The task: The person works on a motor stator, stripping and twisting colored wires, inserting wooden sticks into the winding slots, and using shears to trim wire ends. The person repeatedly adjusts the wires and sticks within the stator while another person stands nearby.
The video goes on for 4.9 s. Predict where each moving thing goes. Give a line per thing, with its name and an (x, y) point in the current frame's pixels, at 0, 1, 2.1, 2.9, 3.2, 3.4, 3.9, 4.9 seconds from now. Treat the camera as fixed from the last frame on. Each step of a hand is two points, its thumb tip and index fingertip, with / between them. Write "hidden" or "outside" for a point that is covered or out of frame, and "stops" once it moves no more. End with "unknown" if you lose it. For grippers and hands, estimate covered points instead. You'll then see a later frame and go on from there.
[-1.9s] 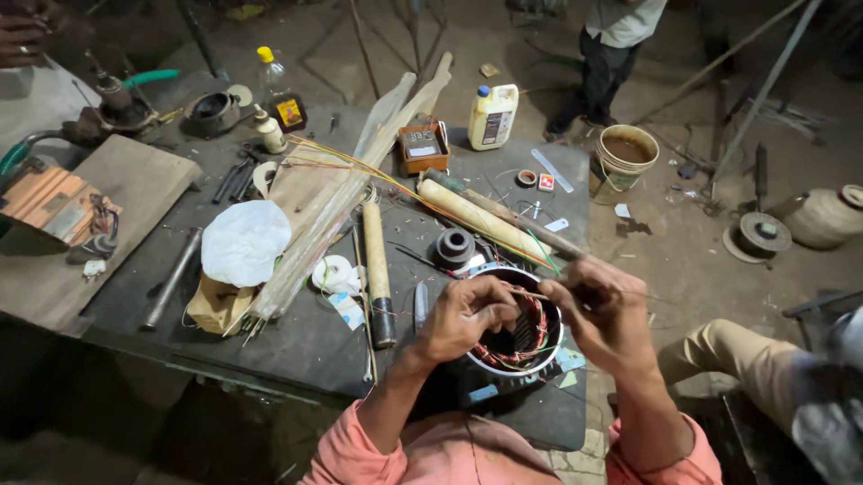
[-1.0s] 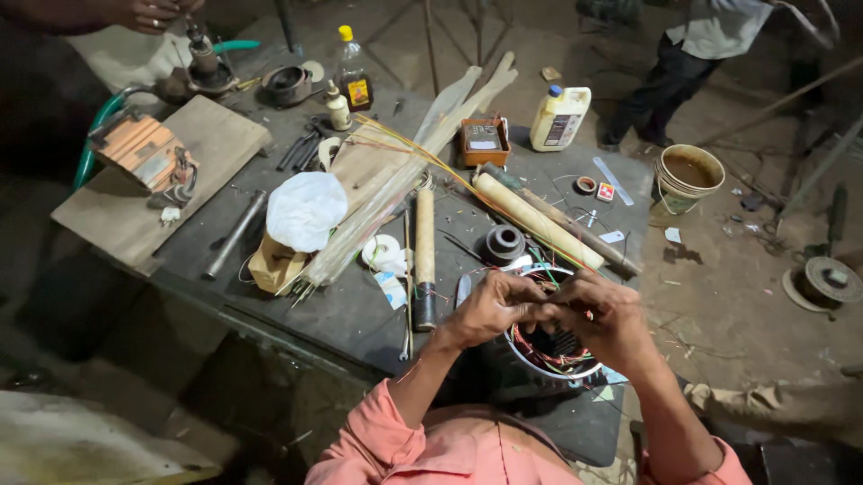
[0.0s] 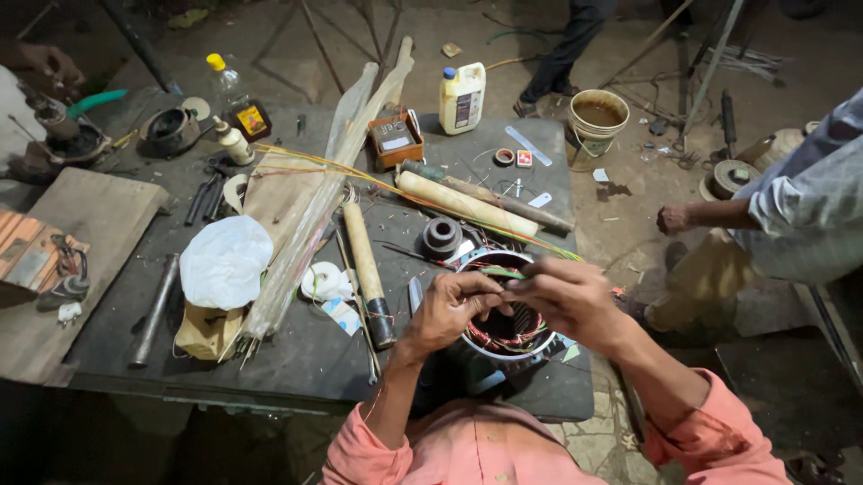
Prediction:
green insulating sleeve: hidden hidden outside outside (808, 229) (715, 255) (667, 259) (669, 259)
twisted copper lead wire: (507, 292) (615, 291) (635, 219) (660, 216) (634, 251) (598, 272) (570, 277) (573, 273)
left hand: (498, 300)/(508, 298) (506, 300)/(512, 299) (608, 251)/(613, 234) (640, 239)/(634, 214) (603, 276)/(605, 256) (590, 295)/(592, 274) (554, 289)/(559, 275) (555, 284)/(559, 272)
right hand: (519, 299)/(520, 287) (799, 241)/(790, 235) (742, 185)/(734, 173) (705, 186)/(720, 143) (659, 262)/(671, 226) (614, 281)/(617, 255) (608, 273)/(606, 250) (603, 271)/(606, 251)

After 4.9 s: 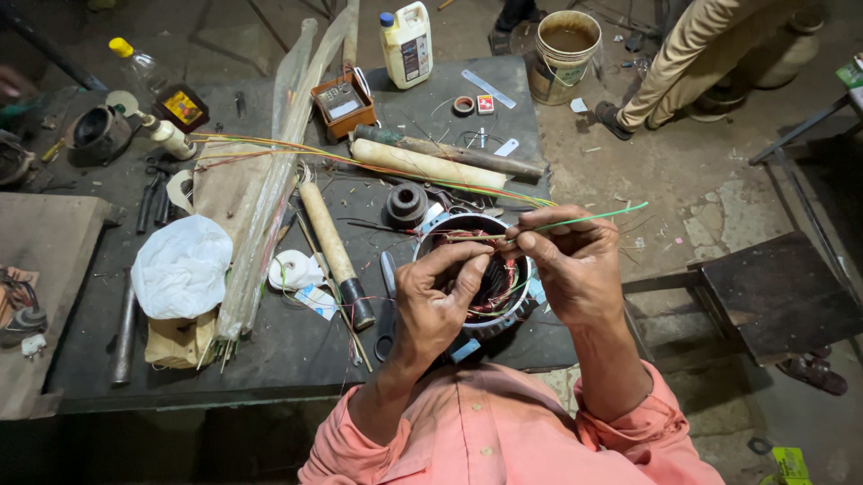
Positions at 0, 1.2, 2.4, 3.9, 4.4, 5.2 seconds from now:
green insulating sleeve: (584, 218) (589, 218) (580, 219) (569, 231) (606, 223) (596, 233)
twisted copper lead wire: (499, 245) (501, 244) (501, 244) (500, 276) (514, 274) (503, 286)
left hand: (482, 259)/(486, 247) (484, 257)/(487, 245) (488, 259)/(489, 245) (493, 284)/(500, 277) (490, 290)/(499, 283) (482, 304)/(488, 290)
right hand: (526, 239)/(527, 218) (526, 238)/(529, 217) (522, 241)/(524, 223) (505, 267)/(517, 269) (526, 257)/(532, 265) (508, 275)/(520, 285)

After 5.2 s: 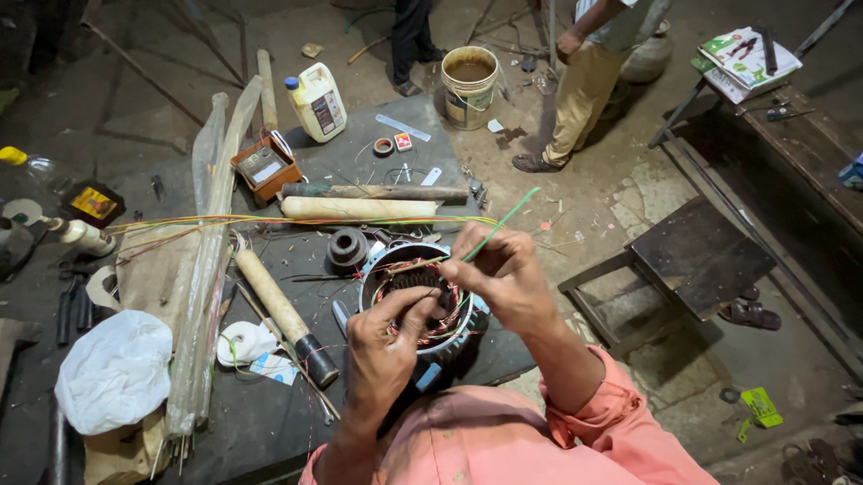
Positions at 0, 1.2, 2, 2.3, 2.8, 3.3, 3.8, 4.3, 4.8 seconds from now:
green insulating sleeve: (499, 225) (447, 232) (429, 258) hidden hidden hidden hidden hidden hidden
twisted copper lead wire: (442, 283) (414, 288) (442, 234) (497, 236) (455, 221) (454, 223) (427, 217) (410, 206) (387, 218)
left hand: (430, 302)/(432, 290) (410, 298)/(411, 291) (431, 267)/(429, 218) (478, 267)/(471, 247) (421, 249)/(420, 240) (416, 247)/(410, 251) (391, 240)/(388, 244) (385, 236)/(377, 240) (377, 241)/(370, 234)
right hand: (443, 272)/(455, 278) (409, 279)/(421, 282) (422, 301)/(424, 289) (444, 294)/(440, 292) (440, 293)/(427, 286) (438, 277)/(430, 277) (425, 289)/(413, 288) (418, 290)/(418, 285) (397, 281)/(402, 275)

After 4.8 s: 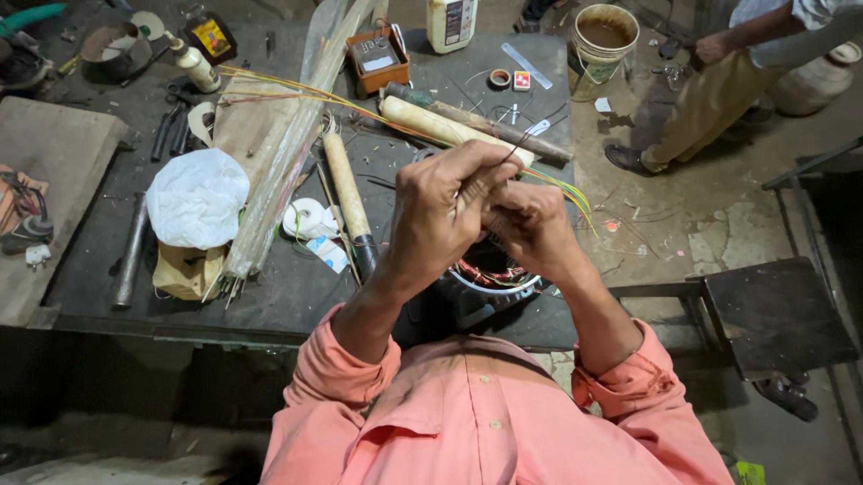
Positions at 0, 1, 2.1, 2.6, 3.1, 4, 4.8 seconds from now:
green insulating sleeve: hidden hidden hidden (462, 217) (458, 227) (452, 246) (452, 246)
twisted copper lead wire: (515, 147) (494, 143) (487, 166) (472, 199) (461, 226) hidden hidden
left hand: (509, 164)/(505, 154) (488, 152)/(493, 138) (483, 170)/(489, 155) (449, 201)/(452, 166) (461, 230)/(457, 229) (396, 262)/(407, 226) (359, 287)/(372, 246)
right hand: (488, 215)/(497, 211) (457, 242)/(451, 226) (461, 240)/(456, 219) (460, 229)/(462, 219) (473, 226)/(475, 223) (573, 254)/(600, 230) (475, 259)/(470, 242)

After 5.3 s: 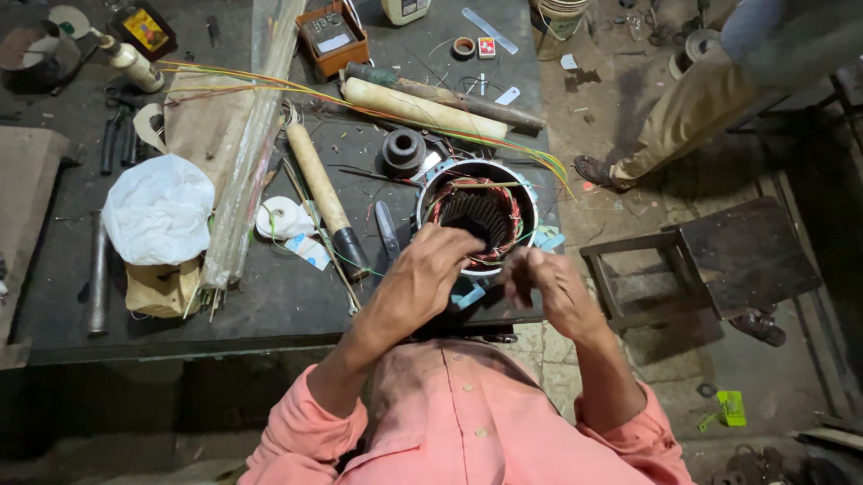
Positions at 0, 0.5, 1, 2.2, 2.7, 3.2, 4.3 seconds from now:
long thin wooden stick: (321, 233) (321, 233) (321, 233) (254, 328) (502, 259) (439, 125) (548, 189)
left hand: (463, 263)/(478, 239) (469, 285)/(480, 264) (285, 265)/(288, 245) (243, 295)/(239, 298) (476, 259)/(468, 248) (381, 199)/(392, 179) (416, 239)/(430, 208)
right hand: (537, 253)/(508, 279) (534, 286)/(538, 259) (527, 285)/(509, 271) (512, 299)/(503, 306) (536, 283)/(553, 227) (577, 276)/(595, 182) (481, 202)/(453, 191)

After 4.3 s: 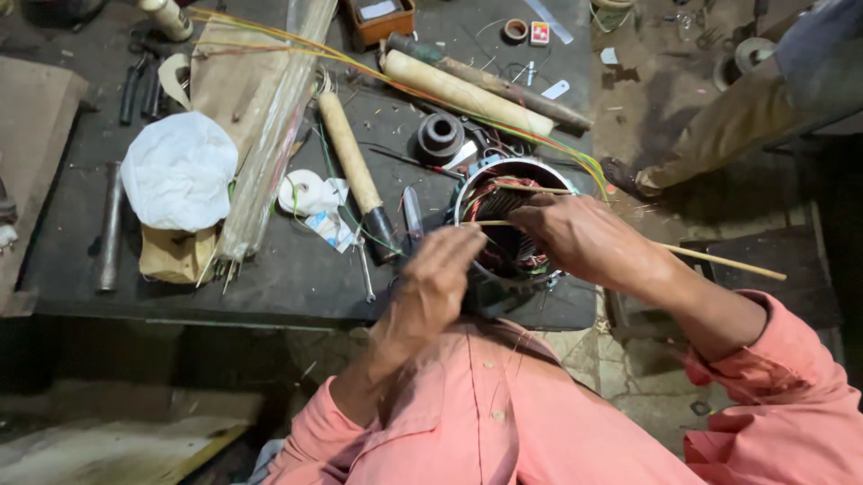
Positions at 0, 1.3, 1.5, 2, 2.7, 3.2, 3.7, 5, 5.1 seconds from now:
long thin wooden stick: (627, 242) (569, 278) (564, 281) (554, 299) (558, 273) (556, 276) (544, 273) (285, 189) (290, 199)
black-handled shears: (413, 218) (413, 218) (413, 218) (413, 218) (413, 218) (413, 218) (413, 218) (413, 218) (290, 283)
left hand: (457, 265)/(477, 233) (478, 238)/(469, 219) (476, 236)/(468, 217) (453, 228)/(444, 213) (456, 221)/(446, 210) (460, 224)/(447, 214) (455, 231)/(444, 214) (204, 291)/(194, 290) (205, 290)/(198, 289)
right hand: (537, 236)/(506, 218) (511, 258)/(514, 258) (500, 261)/(513, 259) (478, 252)/(479, 263) (511, 232)/(505, 246) (517, 253)/(515, 248) (506, 259)/(504, 258) (366, 325)/(362, 305) (354, 310)/(345, 278)

